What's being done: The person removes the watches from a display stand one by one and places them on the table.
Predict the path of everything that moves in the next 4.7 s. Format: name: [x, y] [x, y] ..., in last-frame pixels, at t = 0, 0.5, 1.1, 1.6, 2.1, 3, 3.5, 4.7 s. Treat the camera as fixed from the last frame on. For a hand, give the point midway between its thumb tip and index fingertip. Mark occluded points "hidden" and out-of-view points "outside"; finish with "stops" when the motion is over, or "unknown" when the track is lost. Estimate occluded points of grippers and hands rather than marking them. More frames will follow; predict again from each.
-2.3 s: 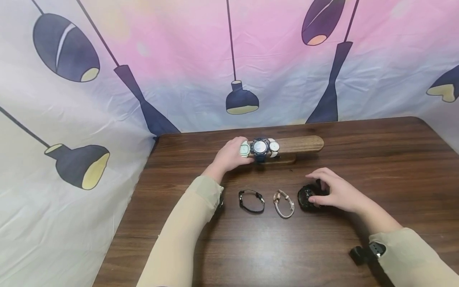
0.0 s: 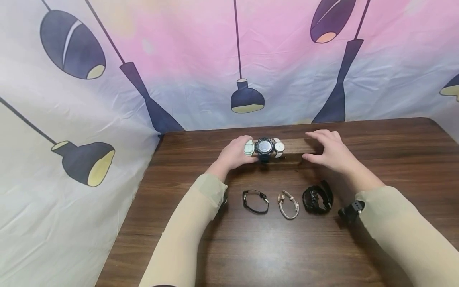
right hand: [301, 145] [297, 143] [293, 146] stops

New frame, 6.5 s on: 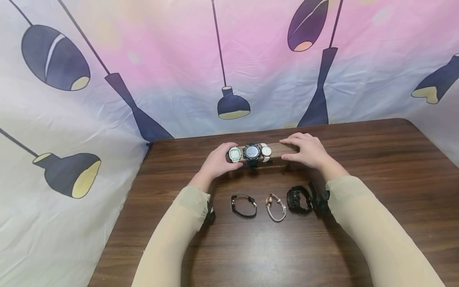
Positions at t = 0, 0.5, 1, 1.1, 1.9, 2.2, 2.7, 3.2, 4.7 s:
mint green digital watch: [235, 154] [227, 157] [219, 160] [218, 160] [217, 171] [215, 172] [214, 179] [213, 184] [216, 186]
left hand: [234, 155] [228, 157] [221, 159] [220, 160] [217, 170] [216, 171] [215, 178] [210, 185] [207, 189]

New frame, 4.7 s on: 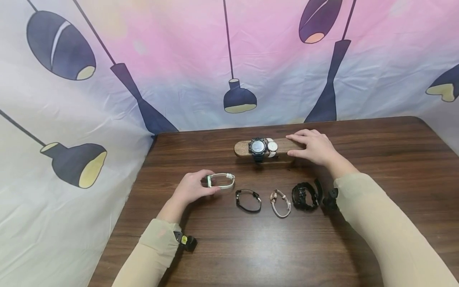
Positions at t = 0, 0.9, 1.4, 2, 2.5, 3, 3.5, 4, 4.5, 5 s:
mint green digital watch: [220, 181] [232, 186] [237, 189] [243, 205] [247, 213] [249, 219] [249, 223] stops
left hand: [211, 184] [222, 189] [226, 192] [231, 207] [235, 215] [238, 221] [237, 226] [238, 224] [242, 207] [229, 176]

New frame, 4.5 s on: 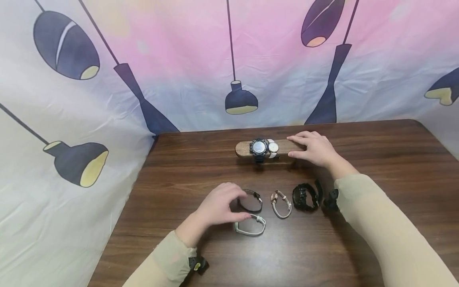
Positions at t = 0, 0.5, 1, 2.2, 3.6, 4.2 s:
left hand: [242, 207] [231, 177] [232, 161] [246, 149] [256, 148] [258, 147]

